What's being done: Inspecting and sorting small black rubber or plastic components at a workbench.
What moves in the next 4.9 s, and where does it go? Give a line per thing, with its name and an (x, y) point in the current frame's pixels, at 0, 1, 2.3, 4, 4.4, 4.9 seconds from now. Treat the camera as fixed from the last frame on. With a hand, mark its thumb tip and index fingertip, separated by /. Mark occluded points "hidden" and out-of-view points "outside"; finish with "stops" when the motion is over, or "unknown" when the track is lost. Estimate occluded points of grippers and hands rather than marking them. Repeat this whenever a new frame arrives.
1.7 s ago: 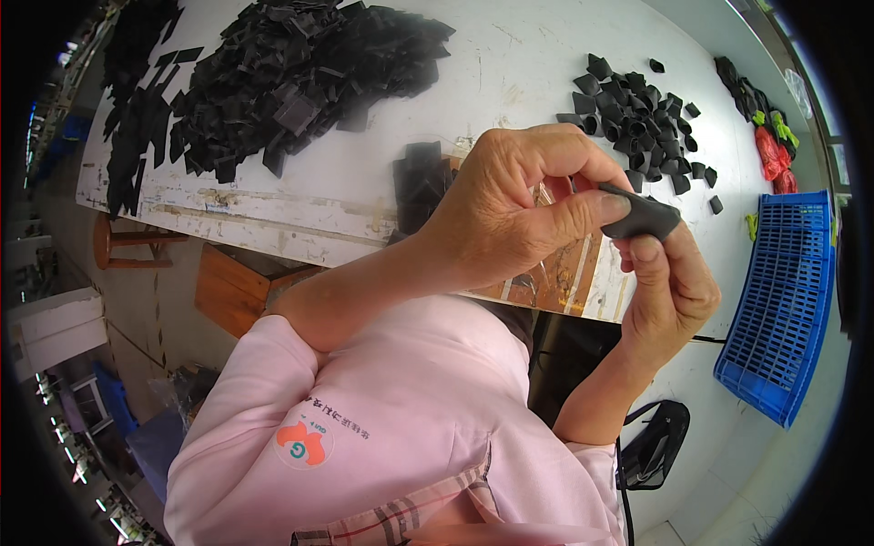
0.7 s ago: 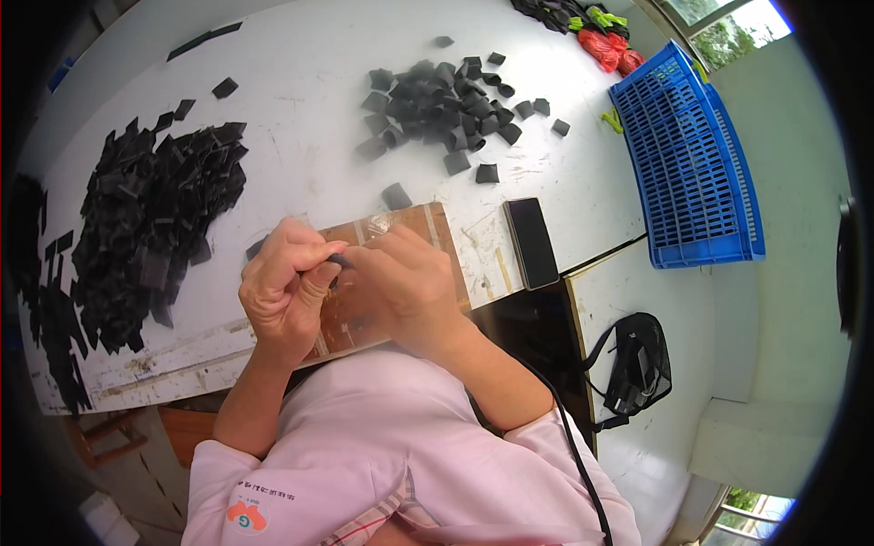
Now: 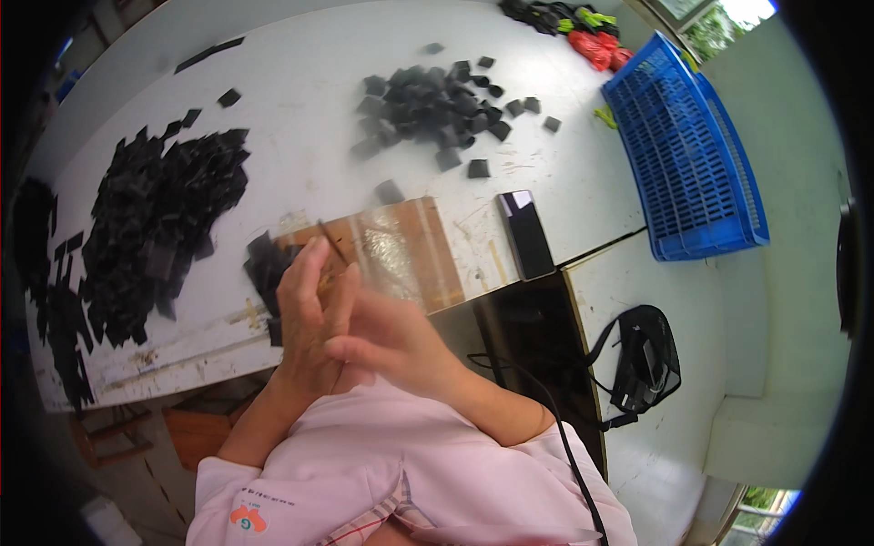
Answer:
small black fabric sleeve: hidden (263, 239) (355, 287) (310, 218) (333, 226) (331, 230)
left hand: (380, 380)/(349, 268) (250, 234)/(246, 235) (347, 296)/(343, 292) (268, 218)/(281, 207) (300, 228)/(304, 221) (312, 230)/(315, 217)
right hand: (334, 349)/(333, 330) (351, 344)/(355, 343) (365, 302)/(367, 292) (334, 230)/(341, 217) (350, 229)/(351, 223) (349, 231)/(349, 224)

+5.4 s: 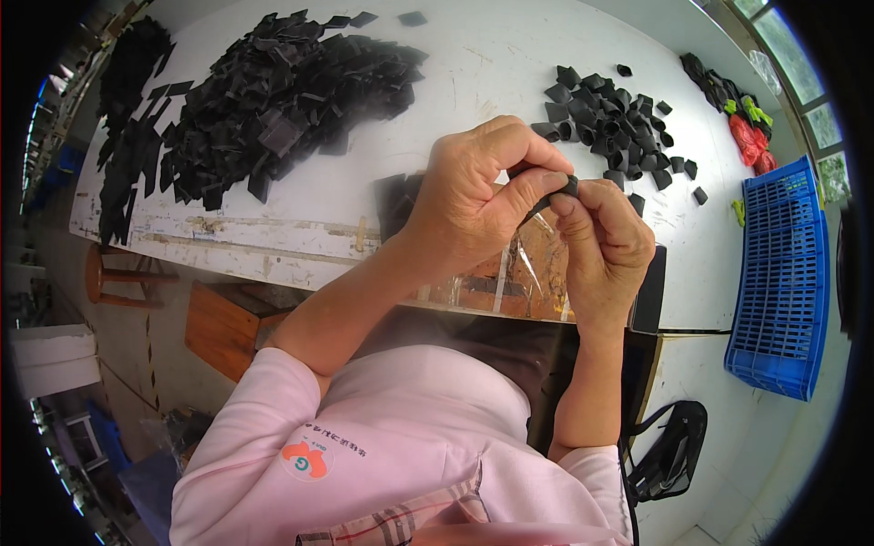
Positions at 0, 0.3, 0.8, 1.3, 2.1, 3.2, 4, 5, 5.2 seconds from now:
small black fabric sleeve: (563, 186) (565, 181) (694, 108) hidden hidden hidden hidden hidden hidden
small black fabric sleeve: hidden hidden hidden (395, 190) (467, 251) (528, 255) (548, 200) (471, 270) (475, 268)
left hand: (558, 174)/(558, 171) (549, 168)/(554, 169) (406, 160)/(397, 150) (374, 180)/(369, 178) (451, 258)/(453, 253) (501, 232)/(522, 219) (534, 181)/(541, 140) (464, 267)/(468, 245) (465, 273)/(470, 257)
right hand: (556, 193)/(563, 191) (559, 192)/(568, 195) (683, 120)/(652, 123) (439, 223)/(448, 214) (471, 249)/(486, 234) (560, 220)/(542, 242) (577, 178)/(570, 190) (571, 254)/(562, 256) (528, 273)/(521, 283)

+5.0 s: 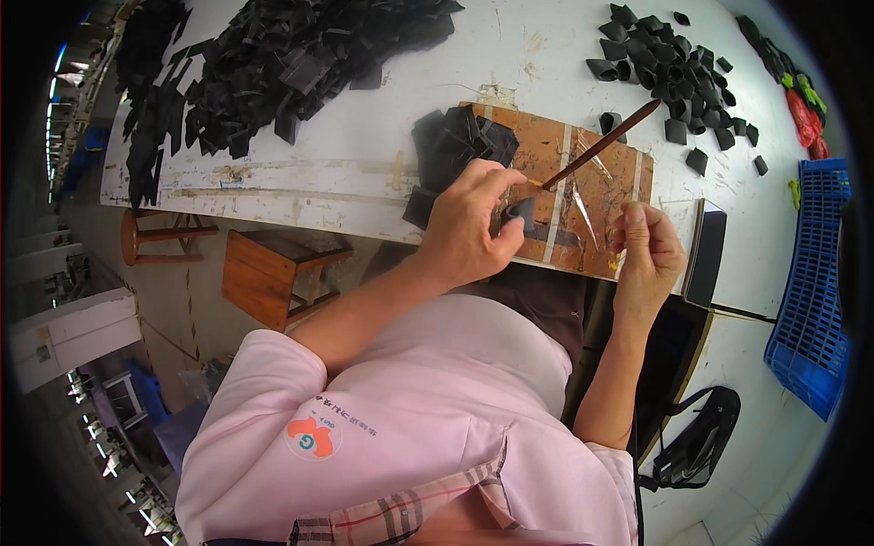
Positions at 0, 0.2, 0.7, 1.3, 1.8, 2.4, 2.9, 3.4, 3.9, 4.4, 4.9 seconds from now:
small black fabric sleeve: (520, 214) (524, 213) (563, 262) (628, 106) (613, 118) (613, 106) (620, 116) hidden hidden hidden hidden
small black fabric sleeve: hidden hidden hidden hidden hidden hidden hidden hidden (398, 87) (499, 183) (526, 230)
left hand: (512, 210)/(517, 186) (513, 217)/(520, 200) (570, 238)/(589, 237) (592, 38)/(587, 57) (587, 77)/(597, 70) (609, 92)/(616, 85) (636, 115)/(649, 111) (436, 99)/(432, 86) (382, 90)/(376, 91) (453, 158)/(474, 158) (503, 210)/(507, 213)
right hand: (633, 205)/(623, 207) (583, 222)/(575, 233) (595, 228)/(560, 225) (684, 92)/(662, 114) (648, 104)/(637, 132) (624, 123)/(635, 116) (625, 133)/(635, 132) (712, 93)/(693, 92) (505, 202)/(503, 205) (512, 175)/(521, 152) (518, 223)/(528, 175)

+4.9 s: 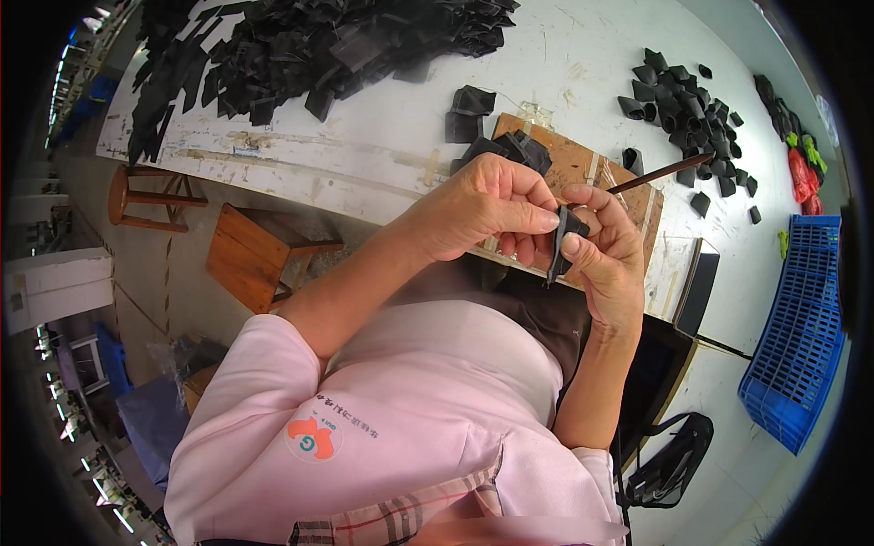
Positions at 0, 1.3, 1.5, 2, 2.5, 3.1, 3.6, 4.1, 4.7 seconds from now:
small black fabric sleeve: (565, 242) (616, 203) (656, 163) (626, 185) (606, 157) (599, 172) (614, 175) (622, 164) (589, 171)
left hand: (552, 220)/(551, 223) (619, 177)/(627, 162) (653, 134)/(670, 128) (655, 169)/(663, 125) (643, 114)/(655, 114) (621, 131)/(633, 138) (676, 164)/(679, 152) (674, 163)/(676, 142) (598, 188)/(591, 183)
right hand: (561, 234)/(569, 193) (666, 194)/(645, 211) (713, 149)/(686, 162) (671, 152)/(652, 175) (650, 179)/(673, 159) (650, 175)/(656, 169) (664, 187)/(672, 167) (679, 168)/(684, 166) (621, 193)/(606, 216)

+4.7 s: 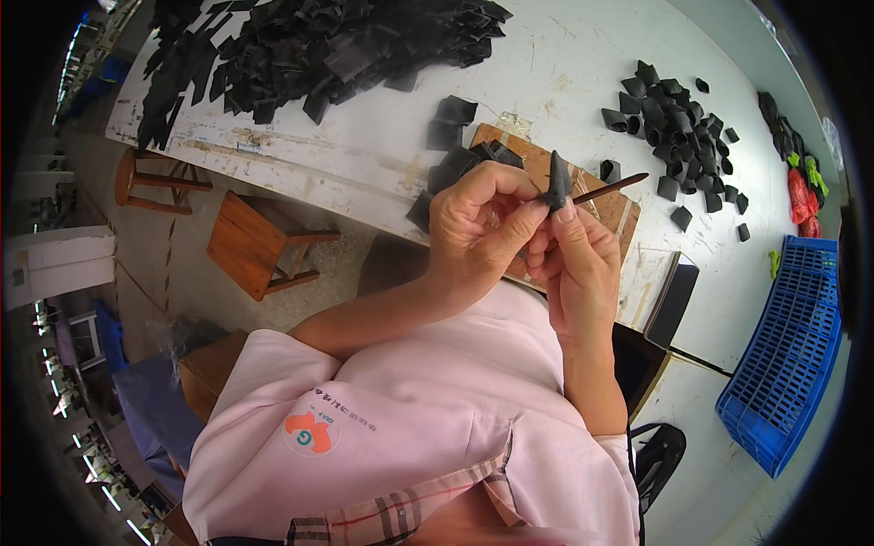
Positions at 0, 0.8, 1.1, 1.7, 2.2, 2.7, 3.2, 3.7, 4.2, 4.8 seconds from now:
small black fabric sleeve: (559, 182) (563, 254) (642, 221) (602, 21) stops
small black fabric sleeve: (456, 111) (456, 111) (460, 110) (510, 139) (544, 212) (543, 212) (553, 222) (597, 222) (608, 186) (600, 165)
left hand: (543, 202)/(537, 197) (486, 200)/(483, 197) (454, 107)/(439, 84) (486, 135)/(491, 133) (519, 200)/(522, 196) (532, 218)/(531, 218) (538, 217)/(539, 205) (583, 201)/(587, 186) (595, 164)/(600, 135) (569, 132)/(581, 134)
right hand: (569, 206)/(554, 227) (569, 253)/(572, 254) (652, 218)/(656, 218) (523, 231)/(532, 224) (531, 232)/(544, 232) (521, 245)/(545, 231) (553, 235)/(560, 229) (629, 210)/(597, 220) (633, 165)/(617, 170) (609, 185)/(622, 181)

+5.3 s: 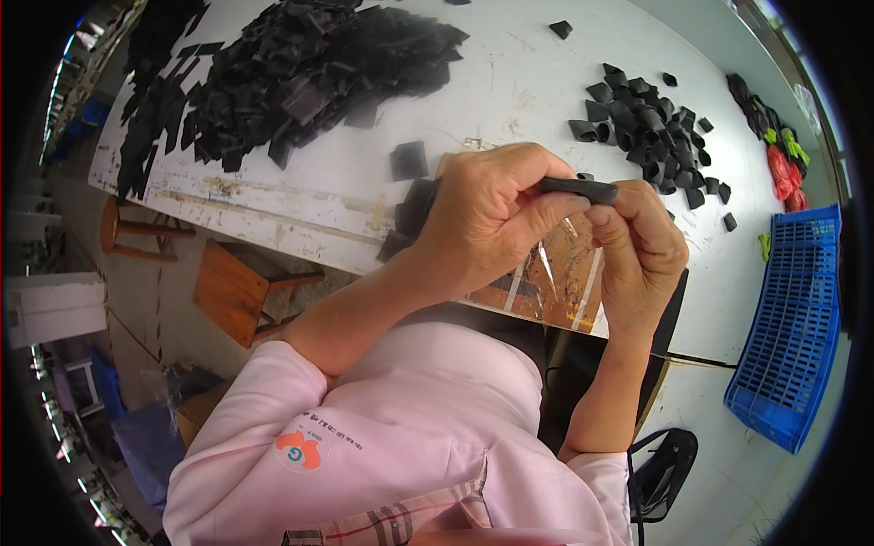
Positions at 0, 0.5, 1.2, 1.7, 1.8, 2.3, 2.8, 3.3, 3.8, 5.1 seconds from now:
small black fabric sleeve: (408, 160) (417, 159) (503, 235) (508, 288) (506, 288) (517, 240) (522, 245) (531, 233) (530, 265) (579, 200)
left hand: (576, 203)/(576, 190) (409, 139)/(399, 126) (459, 207)/(485, 221) (498, 270)/(503, 269) (493, 267)/(493, 268) (502, 241)/(499, 238) (516, 245)/(516, 247) (518, 250)/(515, 247) (524, 247)/(526, 238) (556, 182)/(566, 146)
right hand: (586, 205)/(596, 208) (689, 173)/(665, 183) (523, 242)/(512, 237) (526, 267)/(524, 272) (522, 263)/(524, 264) (516, 255)/(525, 251) (532, 252)/(532, 251) (528, 254)/(540, 244) (539, 243)/(546, 238) (606, 178)/(592, 199)

